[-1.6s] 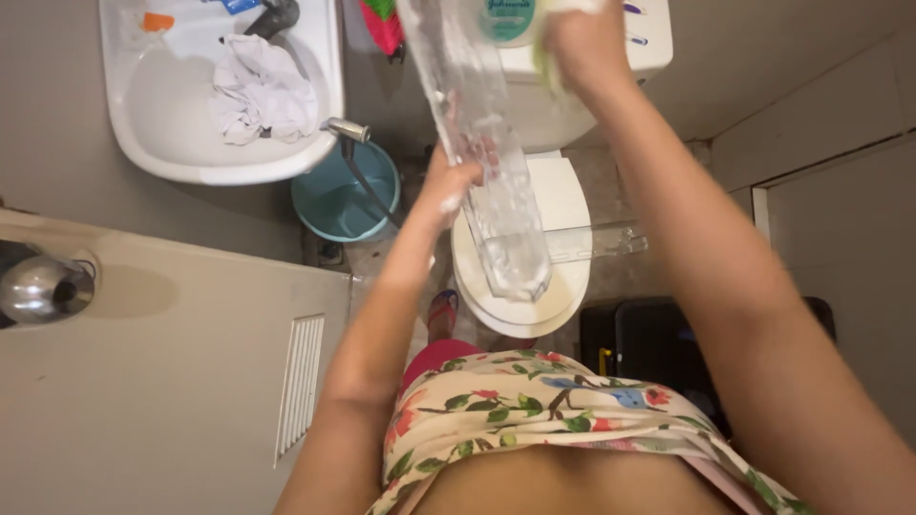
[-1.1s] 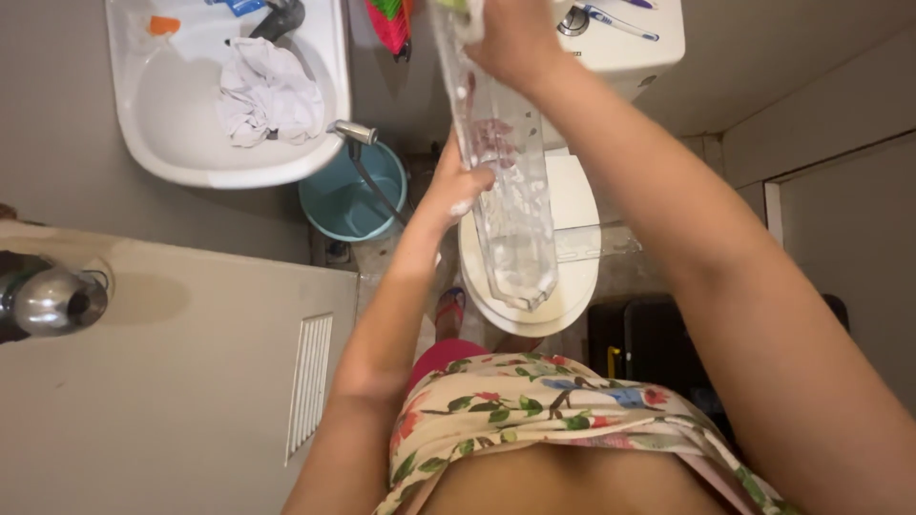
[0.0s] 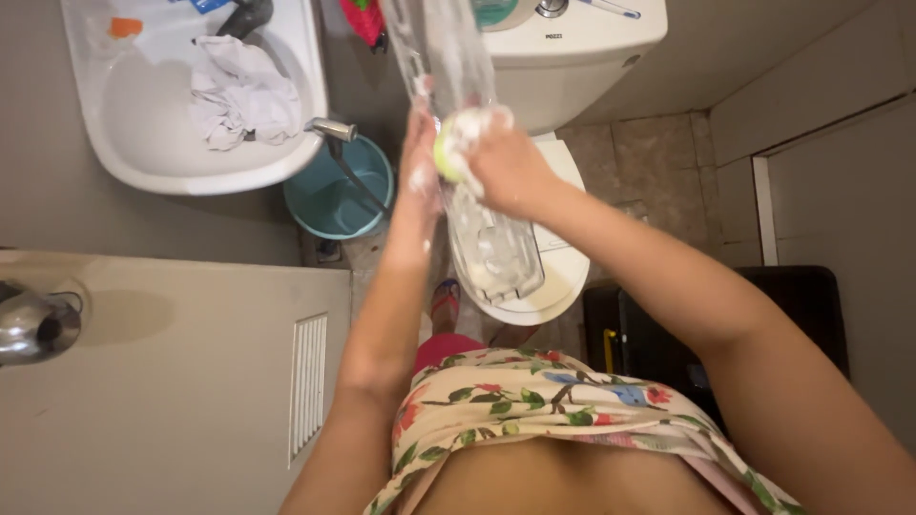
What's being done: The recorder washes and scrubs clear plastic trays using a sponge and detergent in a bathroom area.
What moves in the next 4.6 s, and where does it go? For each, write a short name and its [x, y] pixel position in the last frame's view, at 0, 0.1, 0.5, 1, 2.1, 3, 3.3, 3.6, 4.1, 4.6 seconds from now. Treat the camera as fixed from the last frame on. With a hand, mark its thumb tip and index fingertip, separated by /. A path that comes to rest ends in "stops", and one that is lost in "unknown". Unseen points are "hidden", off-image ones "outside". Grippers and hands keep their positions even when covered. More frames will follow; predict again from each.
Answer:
clear plastic tray: [461, 122] [453, 112] [461, 101] [493, 169] [532, 179] [525, 167] stops
clear plastic tray: [577, 223] [577, 223] [577, 223] [577, 223] [577, 223] [577, 223] [577, 223] [574, 219] [582, 208] [586, 199]
soapy yellow-green sponge: [458, 147] [463, 187] [544, 215] [627, 212] [585, 195] [629, 228] [609, 224] [565, 240] [494, 247] [514, 235]
left hand: [424, 111]/[432, 79] [416, 100]/[425, 75] [432, 105]/[445, 104] [482, 180]/[482, 177] [507, 194]/[515, 195] [506, 180]/[512, 192] [492, 196]/[481, 200] [486, 245]/[478, 238] [485, 231]/[492, 244] [497, 200]/[500, 219]
right hand: [473, 174]/[458, 139] [488, 226]/[460, 181] [522, 251]/[553, 236] [600, 243]/[601, 247] [567, 213]/[563, 207] [618, 228]/[628, 220] [587, 223]/[608, 219] [554, 247]/[567, 239] [490, 255]/[488, 246] [517, 250]/[507, 230]

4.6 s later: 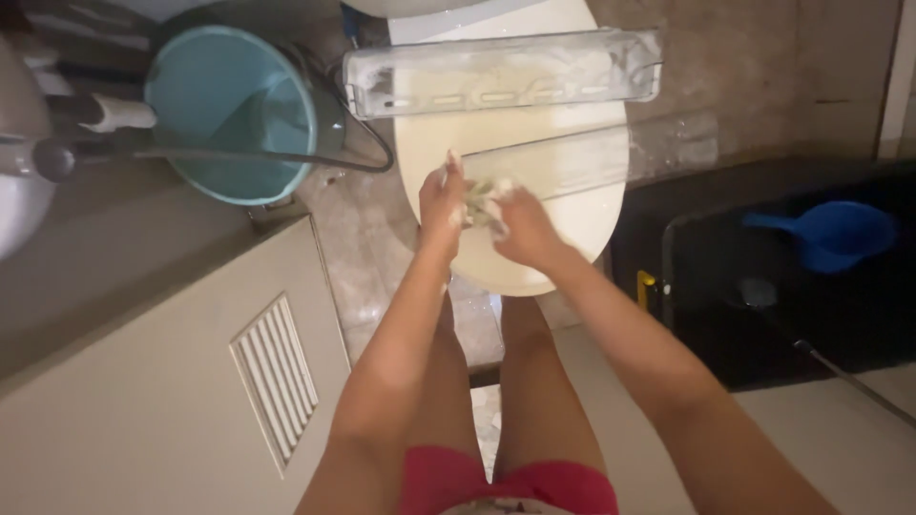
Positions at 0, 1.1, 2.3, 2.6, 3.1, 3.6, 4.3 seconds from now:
clear plastic tray: [587, 162] [675, 237] [444, 238] [485, 197] [523, 235] [649, 227] [724, 298]
soapy yellow-green sponge: [487, 203] [504, 244] [529, 332] [609, 322] [583, 378] [752, 440] [875, 156]
left hand: [454, 159]/[465, 178] [456, 201]/[464, 201] [476, 227]/[454, 188] [493, 223]/[472, 174] [505, 203]/[511, 193] [595, 142]/[598, 129] [659, 134]/[627, 191]
right hand: [493, 224]/[476, 199] [489, 269]/[494, 249] [504, 342]/[520, 332] [579, 274]/[579, 275] [621, 412]/[596, 384] [684, 501]/[684, 439] outside/[814, 118]

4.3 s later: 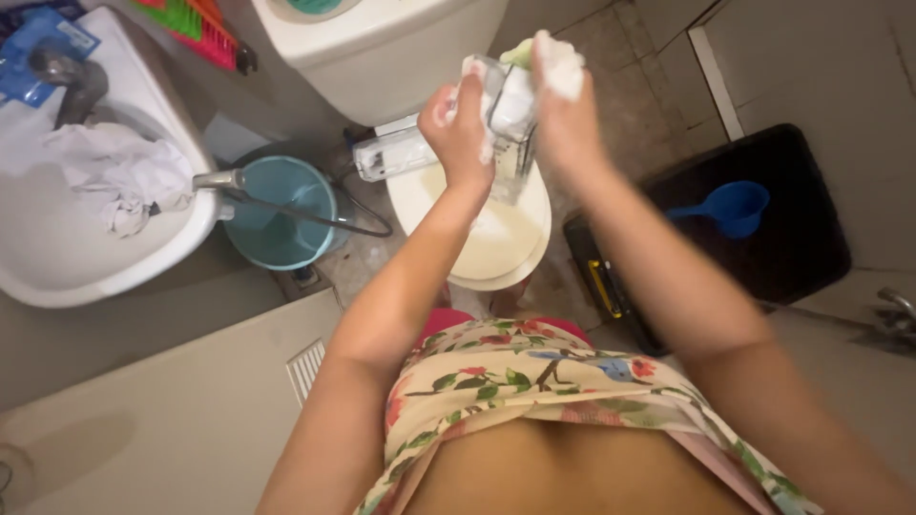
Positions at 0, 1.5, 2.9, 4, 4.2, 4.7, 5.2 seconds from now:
clear plastic tray: [508, 122] [446, 82] [460, 105] [463, 141] [490, 148] [471, 156] [435, 140]
soapy yellow-green sponge: [547, 64] [480, 85] [471, 135] [465, 137] [432, 125] [509, 123] [591, 114]
left hand: [468, 74]/[471, 104] [493, 114]/[492, 84] [378, 56]/[367, 24] [350, 116]/[343, 91] [375, 118]/[385, 92] [344, 106]/[331, 85] [280, 116]/[273, 96]
right hand: [541, 46]/[533, 62] [461, 99]/[460, 55] [444, 154]/[445, 104] [452, 184]/[446, 118] [430, 176]/[401, 115] [510, 150]/[503, 148] [590, 128]/[593, 117]

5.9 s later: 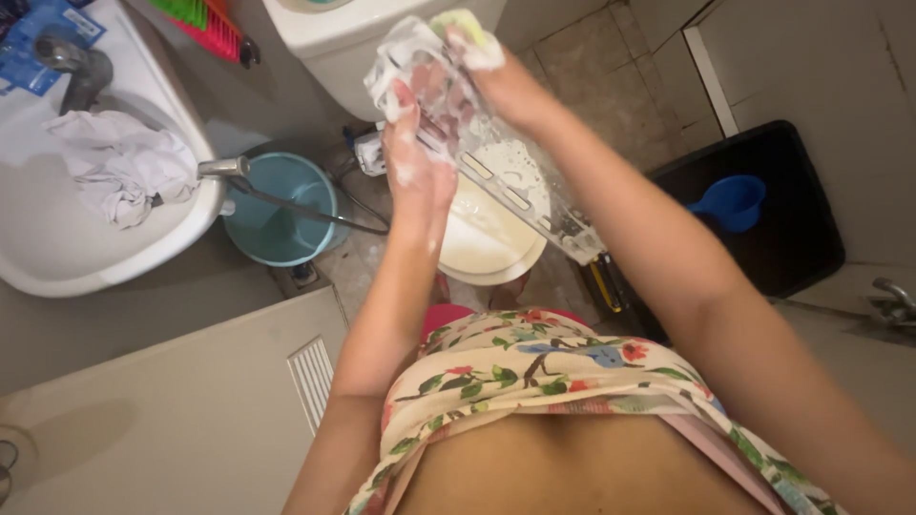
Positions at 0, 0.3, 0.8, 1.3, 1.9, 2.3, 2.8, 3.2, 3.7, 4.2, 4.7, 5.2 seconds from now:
clear plastic tray: [487, 150] [452, 122] [569, 127] [570, 113] [585, 140] [532, 158] [541, 188] [514, 165] [511, 101] [501, 158] [492, 186] [490, 189]
soapy yellow-green sponge: [464, 34] [514, 85] [613, 112] [609, 107] [459, 157] [594, 146] [434, 206] [488, 105] outside hidden hidden hidden
left hand: [397, 91]/[422, 62] [337, 79]/[331, 52] [378, 101]/[426, 91] [418, 161]/[421, 125] [445, 168]/[442, 157] [401, 179]/[392, 159] [420, 203]/[413, 199] [406, 184]/[407, 177] [409, 137]/[400, 137] [416, 184]/[415, 189] [401, 210]/[398, 196] [399, 217]/[386, 211]
right hand: [450, 45]/[439, 54] [497, 79]/[505, 99] [589, 90]/[607, 103] [598, 108]/[612, 104] [464, 183]/[460, 151] [591, 171]/[603, 158] [455, 234]/[453, 216] [484, 121]/[487, 102] outside [590, 102]/[594, 94] [524, 185]/[517, 185] [518, 187]/[514, 196]

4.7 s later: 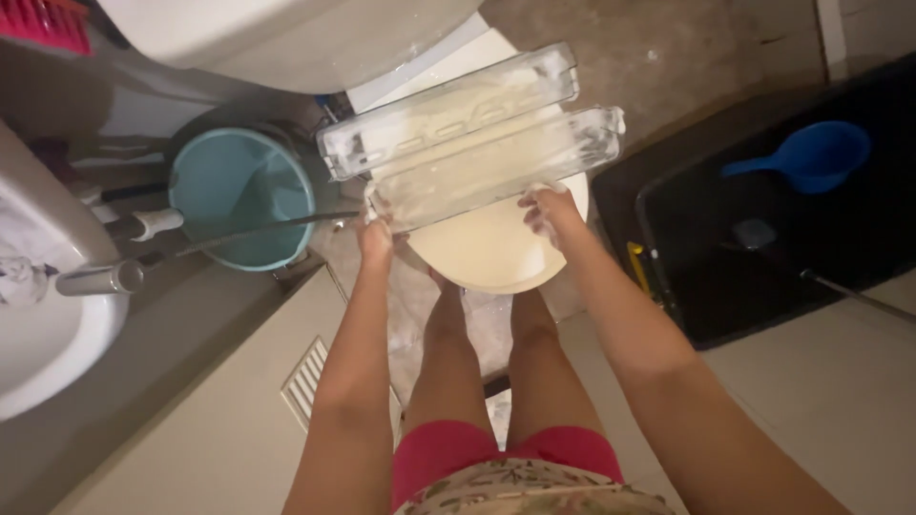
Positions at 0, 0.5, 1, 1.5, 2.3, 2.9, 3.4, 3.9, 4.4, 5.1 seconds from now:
clear plastic tray: [449, 110] [449, 110] [449, 110] [449, 110] [449, 110] [449, 110] [449, 110] [449, 110] [479, 145] [486, 130]
clear plastic tray: [494, 172] [492, 174] [483, 197] stops
blue plastic water dipper: [819, 156] [819, 156] [819, 156] [819, 156] [769, 185] [674, 193] [779, 206] [751, 94] [714, 78] [627, 105]
left hand: [385, 216]/[381, 196] [384, 222]/[368, 213] [614, 192]/[627, 169] [740, 163]/[733, 164] [718, 160]/[713, 157] [700, 171]/[700, 162] [665, 188]/[665, 186] [614, 137]/[618, 136] [551, 97]/[555, 110] [514, 177]/[523, 161]
right hand: [534, 192]/[525, 189] [527, 190]/[522, 200] [712, 201]/[708, 209] [784, 213]/[783, 225] [750, 203]/[755, 213] [664, 217]/[668, 221] [732, 230]/[725, 236] [663, 130]/[691, 140] [621, 153]/[625, 156] [536, 162]/[538, 150]

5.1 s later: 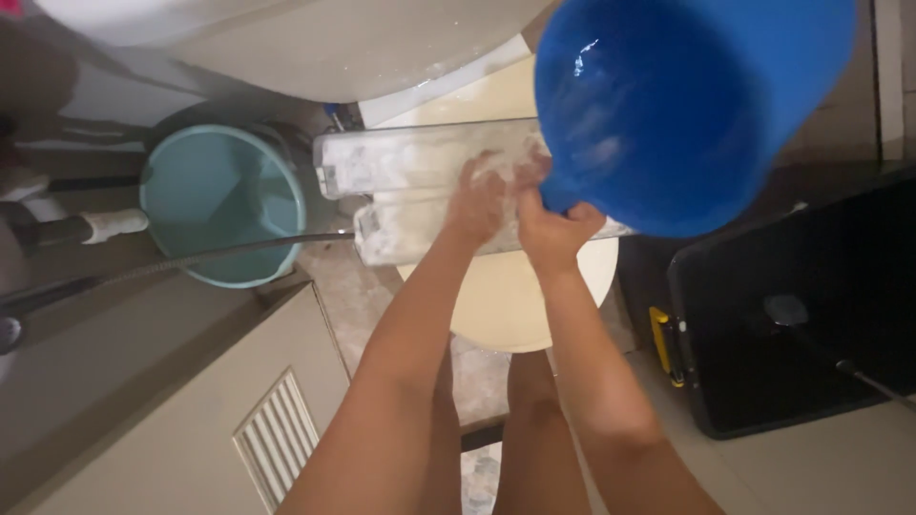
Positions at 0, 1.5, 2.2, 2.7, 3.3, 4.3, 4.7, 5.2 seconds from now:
clear plastic tray: [494, 223] [514, 198] [529, 206] [535, 207] [590, 210] [540, 203] [521, 196] [498, 195]
blue plastic water dipper: [673, 107] [801, 269] [685, 246] [811, 255] [902, 162] [842, 162] [834, 161] [633, 185]
left hand: [501, 197]/[515, 180] [595, 221]/[607, 191] [572, 228]/[578, 222] [567, 236]/[577, 226] [639, 143]/[624, 155] [575, 122]/[537, 164] [658, 184]/[597, 177] [565, 265]/[566, 255]
right hand: [528, 178]/[533, 160] [731, 276]/[731, 281] [657, 259]/[652, 267] [725, 295]/[719, 305] [708, 172]/[710, 185] [713, 215]/[713, 215] [710, 249]/[710, 249] [604, 298]/[605, 294]

